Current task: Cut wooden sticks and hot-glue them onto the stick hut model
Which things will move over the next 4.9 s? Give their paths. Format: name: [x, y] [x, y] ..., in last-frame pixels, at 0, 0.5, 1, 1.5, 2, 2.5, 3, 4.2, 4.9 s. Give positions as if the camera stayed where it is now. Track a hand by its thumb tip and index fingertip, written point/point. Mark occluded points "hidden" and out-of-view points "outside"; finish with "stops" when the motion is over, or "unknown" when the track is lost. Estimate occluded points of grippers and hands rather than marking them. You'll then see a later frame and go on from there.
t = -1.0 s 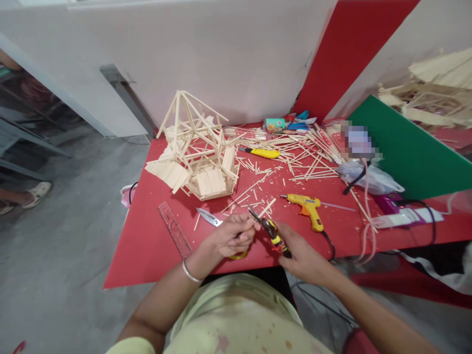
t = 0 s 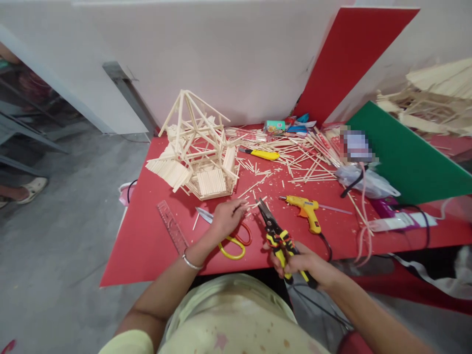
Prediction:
black and yellow snips: [279, 240] [279, 240] [267, 221] stops
scissors with red and yellow handles: [227, 236] [227, 236] [217, 234] [239, 241] [242, 240] [241, 240] [236, 246] [228, 244] [226, 241]
short wooden stick: [245, 207] [224, 212] [209, 216] [196, 219] [213, 219] [212, 222] [211, 226] [193, 226] [193, 223]
left hand: [250, 210]/[249, 206] [235, 212]/[235, 206] [213, 218]/[218, 217] [198, 219]/[204, 219] [217, 220]/[225, 221] [219, 221]/[223, 228] [216, 223]/[217, 232] [201, 223]/[201, 234] [203, 221]/[205, 223]
right hand: [289, 271]/[268, 250] [278, 258]/[272, 243] [231, 242]/[224, 226] [240, 253]/[243, 225] [235, 247]/[239, 224] [234, 247]/[236, 228] [230, 251]/[233, 238] [221, 249]/[225, 235] [222, 245]/[225, 228]

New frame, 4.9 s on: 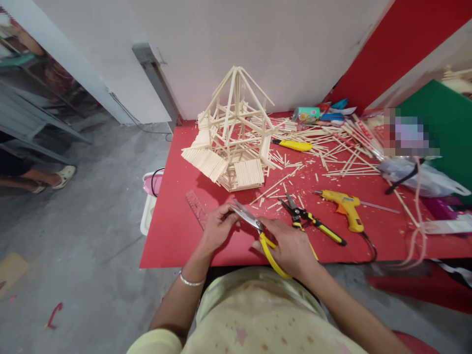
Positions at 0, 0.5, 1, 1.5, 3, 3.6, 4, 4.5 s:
short wooden stick: [229, 214] [231, 210] [225, 197] [239, 195] [229, 172] [230, 172] [230, 171] [229, 175]
left hand: [241, 213]/[241, 215] [236, 210]/[236, 211] [223, 200]/[220, 200] [241, 205]/[240, 205] [237, 176]/[234, 182] [237, 176]/[234, 181] [238, 174]/[233, 181] [235, 184]/[233, 188]
right hand: [258, 238]/[259, 221] [261, 235]/[262, 218] [260, 232]/[256, 220] [240, 197]/[236, 196] [252, 197]/[246, 197] [252, 198]/[246, 198] [262, 200]/[256, 195] [343, 214]/[361, 207]

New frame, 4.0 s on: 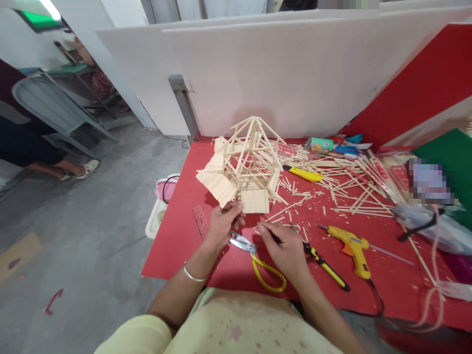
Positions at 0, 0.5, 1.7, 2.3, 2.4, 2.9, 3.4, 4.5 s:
yellow hot glue gun: [353, 244] [352, 242] [261, 186] [256, 185] [258, 184] [260, 182] stops
left hand: [245, 204]/[241, 208] [241, 210]/[239, 213] [237, 208]/[236, 214] [237, 207]/[235, 213] [238, 207]/[236, 213] [238, 204]/[239, 211] stops
right hand: [266, 230]/[260, 224] [350, 254]/[370, 250] [271, 197]/[278, 181] [269, 194]/[272, 177] [270, 194]/[273, 177] [274, 195]/[273, 177] stops

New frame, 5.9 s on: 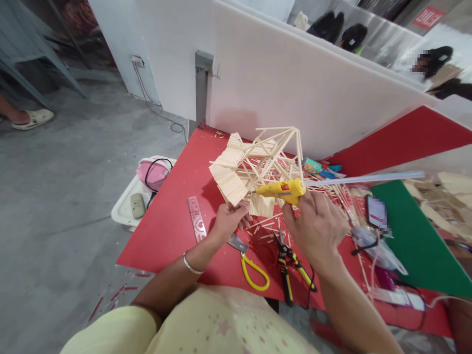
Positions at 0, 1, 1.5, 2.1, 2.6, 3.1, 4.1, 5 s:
yellow hot glue gun: [288, 190] [290, 191] [298, 194] [292, 192] [335, 225] [313, 237] stops
long wooden stick: [265, 220] [265, 220] [265, 220] [265, 220] [265, 220] [265, 220] [255, 226] [293, 227]
left hand: [252, 206]/[250, 214] [250, 205]/[251, 218] [249, 209]/[251, 217] [250, 217]/[254, 217] [249, 219]/[255, 219] [250, 222]/[257, 219] stops
right hand: [291, 202]/[298, 190] [293, 205]/[299, 192] [296, 208]/[308, 198] [294, 206]/[303, 195] [311, 238]/[331, 248] [309, 247]/[311, 247] [266, 224]/[264, 226] [295, 226]/[291, 224]

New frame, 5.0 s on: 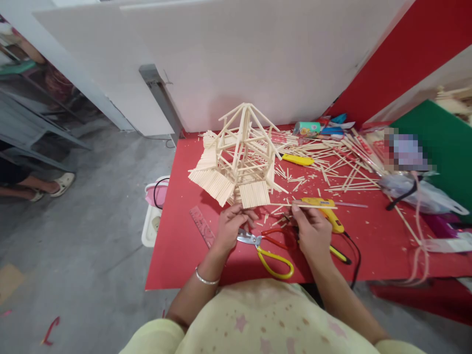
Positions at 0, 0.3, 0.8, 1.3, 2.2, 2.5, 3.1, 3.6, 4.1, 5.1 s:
long wooden stick: [299, 206] [279, 203] [271, 201] stops
left hand: [247, 217]/[253, 213] [249, 217]/[255, 213] [237, 205]/[242, 205] [236, 204]/[241, 209] stops
right hand: [295, 206]/[293, 204] [286, 200]/[284, 202] [277, 200]/[275, 198] stops

